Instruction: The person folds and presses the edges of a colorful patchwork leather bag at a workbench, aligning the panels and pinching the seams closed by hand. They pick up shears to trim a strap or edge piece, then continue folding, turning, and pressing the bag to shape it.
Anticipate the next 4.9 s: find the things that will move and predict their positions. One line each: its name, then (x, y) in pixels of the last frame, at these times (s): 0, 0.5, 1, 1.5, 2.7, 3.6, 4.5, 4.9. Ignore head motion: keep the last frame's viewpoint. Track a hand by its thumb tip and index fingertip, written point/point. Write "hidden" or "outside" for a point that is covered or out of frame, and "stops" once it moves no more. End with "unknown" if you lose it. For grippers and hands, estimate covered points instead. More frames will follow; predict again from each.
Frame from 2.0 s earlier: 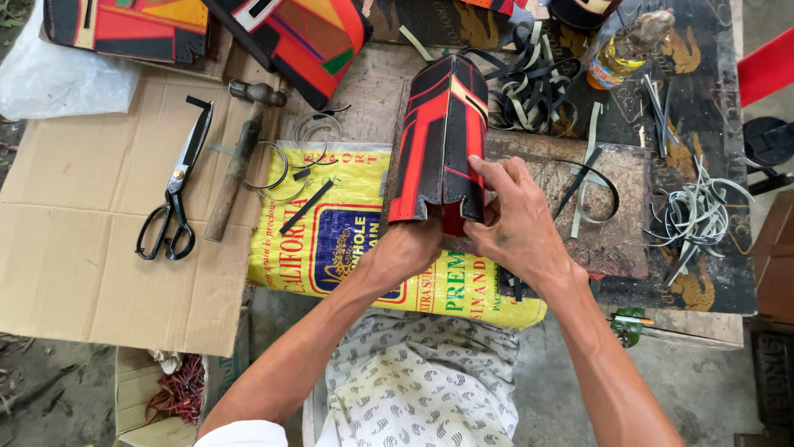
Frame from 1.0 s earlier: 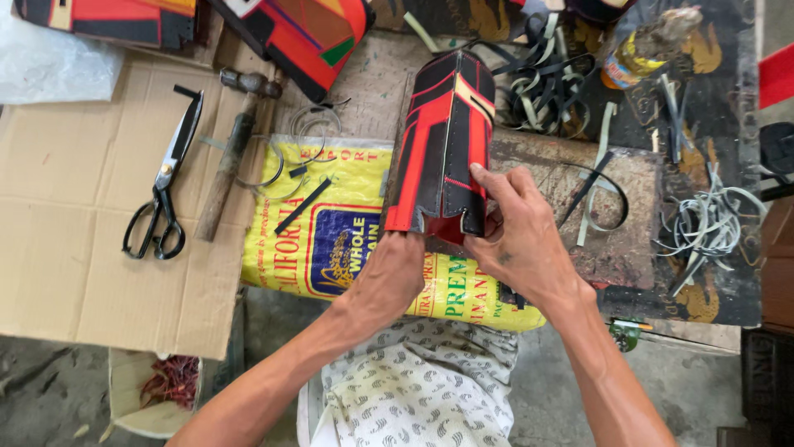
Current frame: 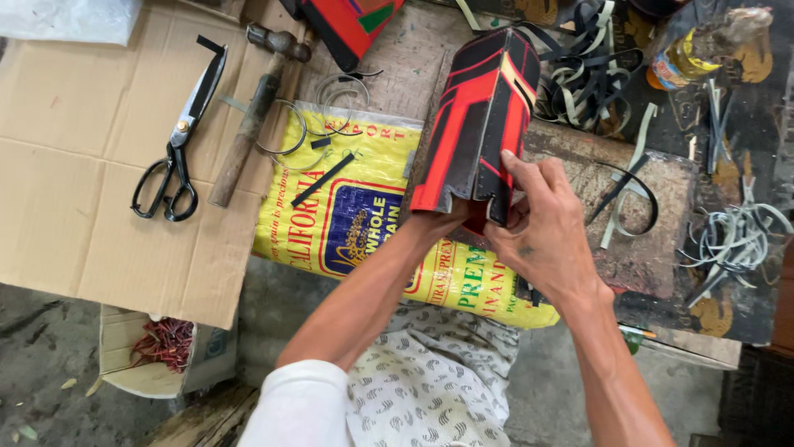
red and black patchwork leather bag: (478, 127) (496, 104) (495, 98) (480, 85) (446, 106) (444, 124) (508, 111) (459, 119)
left hand: (495, 172)/(499, 143) (491, 214)/(495, 200) (458, 228)/(453, 175) (438, 144)/(451, 126) (427, 186)/(431, 162) (412, 163)/(434, 154) (397, 209)/(386, 168) (401, 163)/(388, 111)
right hand: (494, 225)/(504, 153) (517, 200)/(530, 126) (505, 190)/(556, 95) (482, 198)/(512, 112) (439, 196)/(466, 141) (451, 215)/(471, 129) (587, 147)/(579, 116) (430, 237)/(438, 216)

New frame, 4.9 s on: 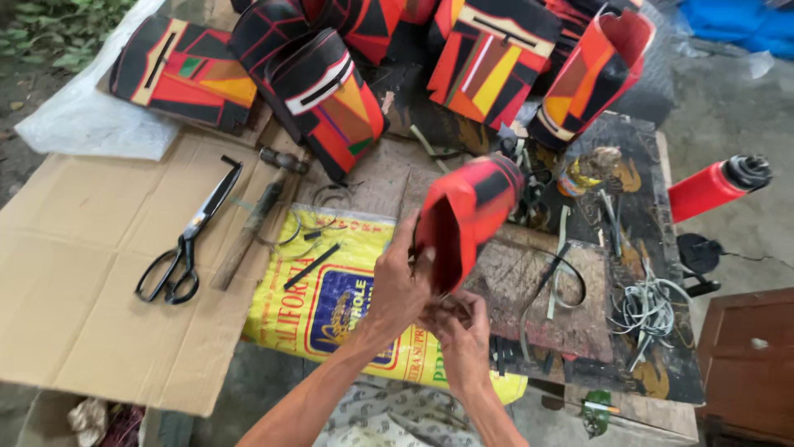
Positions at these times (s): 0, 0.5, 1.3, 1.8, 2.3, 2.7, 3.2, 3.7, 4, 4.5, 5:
red and black patchwork leather bag: (466, 217) (500, 256) (498, 252) (503, 262) (500, 268) (499, 273) (497, 274) (495, 270) (503, 261) (473, 235) (481, 236)
left hand: (427, 250)/(416, 210) (446, 315)/(462, 258) (490, 247)/(511, 220) (494, 258)/(515, 230) (497, 264)/(514, 235) (495, 266)/(510, 237) (499, 264)/(511, 235) (506, 256)/(516, 229) (495, 244)/(510, 215) (454, 266)/(453, 216) (469, 244)/(459, 222)
right hand: (444, 317)/(449, 298) (521, 331)/(558, 301) (524, 256)/(518, 215) (521, 271)/(524, 218) (528, 273)/(523, 227) (527, 271)/(522, 229) (517, 269)/(518, 230) (523, 266)/(515, 225) (532, 271)/(549, 212) (472, 274)/(486, 212) (473, 275)/(486, 213)

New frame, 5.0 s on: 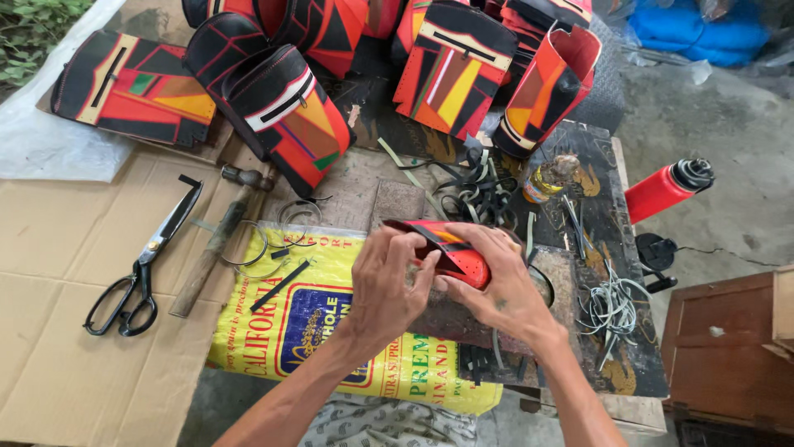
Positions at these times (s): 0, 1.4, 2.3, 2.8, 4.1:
red and black patchwork leather bag: (447, 248) (407, 232) (404, 227) (418, 232) (426, 254)
left hand: (436, 256)/(425, 237) (454, 257)/(462, 246) (440, 255)/(445, 248) (439, 236)/(446, 227) (435, 315)/(435, 315)
right hand: (441, 285)/(450, 226) (474, 265)/(478, 253) (462, 255)/(464, 253) (474, 249)/(476, 245) (451, 312)/(456, 315)

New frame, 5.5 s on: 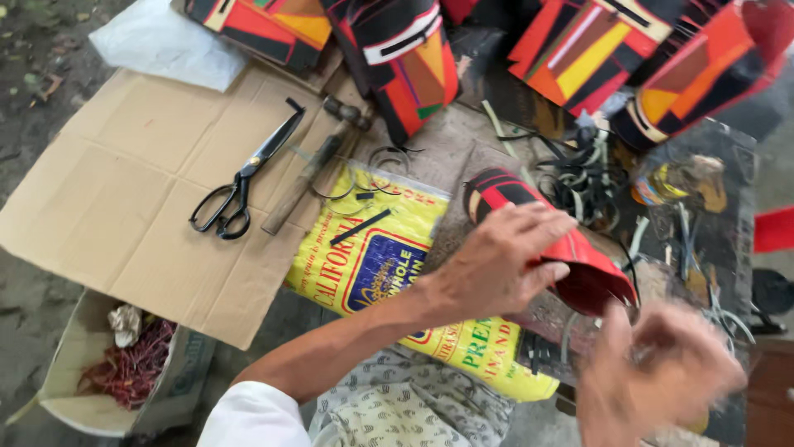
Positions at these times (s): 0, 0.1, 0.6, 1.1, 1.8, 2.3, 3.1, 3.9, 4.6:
red and black patchwork leather bag: (548, 242) (544, 241) (521, 236) (518, 237) (519, 237) (520, 238) (519, 236) (521, 229) (542, 242)
short black leather strip: (361, 226) (361, 226) (392, 237) (421, 248) (494, 297) (497, 295) (494, 295) (538, 289) (559, 274)
left hand: (561, 274)/(572, 221) (555, 288)/(568, 235) (390, 235)/(392, 229) (410, 261)/(412, 250) (477, 307)/(476, 308) (481, 307)/(479, 304) (478, 305)/(476, 303) (508, 308)/(506, 305) (527, 290)/(525, 288)
right hand: (603, 308)/(664, 300) (591, 343)/(650, 309) (531, 307)/(550, 271) (518, 303)/(535, 269) (501, 304)/(519, 273) (504, 305)/(521, 274) (498, 295)/(519, 272) (557, 286)/(560, 269) (547, 304)/(572, 268)

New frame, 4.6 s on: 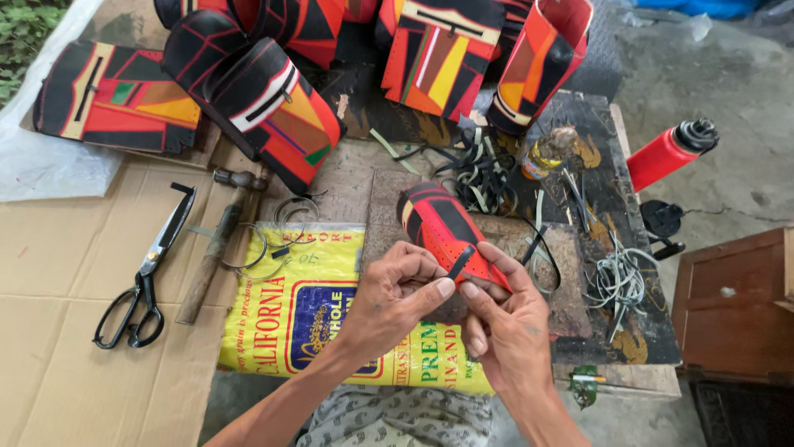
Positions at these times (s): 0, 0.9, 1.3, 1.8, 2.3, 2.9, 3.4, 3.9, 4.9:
red and black patchwork leather bag: (449, 236) (442, 250) (442, 253) (442, 253) (451, 257) (458, 254) (466, 259) (470, 262) (474, 272)
short black leather strip: (460, 262) (463, 295) (467, 298) (470, 310) (474, 316) (477, 317) (488, 315) (508, 313) (525, 323)
left hand: (447, 284)/(447, 283) (447, 323)/(445, 322) (448, 326)/(446, 322) (453, 331)/(450, 330) (460, 332)/(456, 331) (467, 330)/(461, 326) (477, 327)/(471, 326) (488, 328)/(489, 324) (505, 330)/(496, 321)
right hand: (472, 290)/(485, 250) (476, 311)/(489, 281) (481, 316)/(483, 268) (493, 296)/(488, 275) (495, 305)/(497, 280) (495, 305)/(504, 278) (505, 302)/(513, 275) (540, 301)/(531, 279) (554, 310)/(540, 293)

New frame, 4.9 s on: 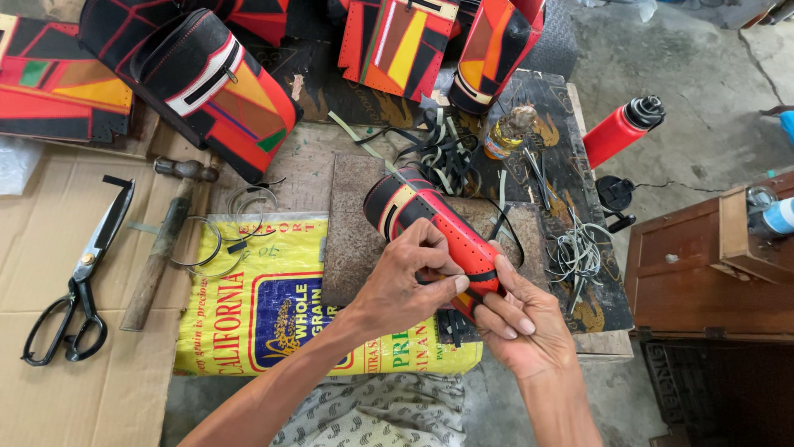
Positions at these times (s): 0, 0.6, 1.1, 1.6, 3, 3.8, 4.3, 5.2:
red and black patchwork leather bag: (432, 232) (442, 231) (450, 234) (435, 224) (427, 235) (424, 258) (436, 255) (405, 210)
short black leather strip: (481, 277) (493, 267) (510, 249) (497, 231) (480, 254) (476, 304) (499, 272) (433, 241)
left hand: (462, 284)/(454, 277) (472, 276)/(448, 268) (406, 217)/(384, 208) (387, 218)/(366, 224) (374, 238)/(352, 239) (373, 230)/(355, 230) (389, 211)/(375, 210) (113, 316)/(98, 299)
right hand: (509, 264)/(495, 249) (522, 263)/(503, 249) (477, 261)/(520, 233) (471, 247)/(515, 211) (481, 274)/(495, 239) (504, 288)/(494, 277) (485, 283)/(507, 251) (441, 302)/(434, 283)

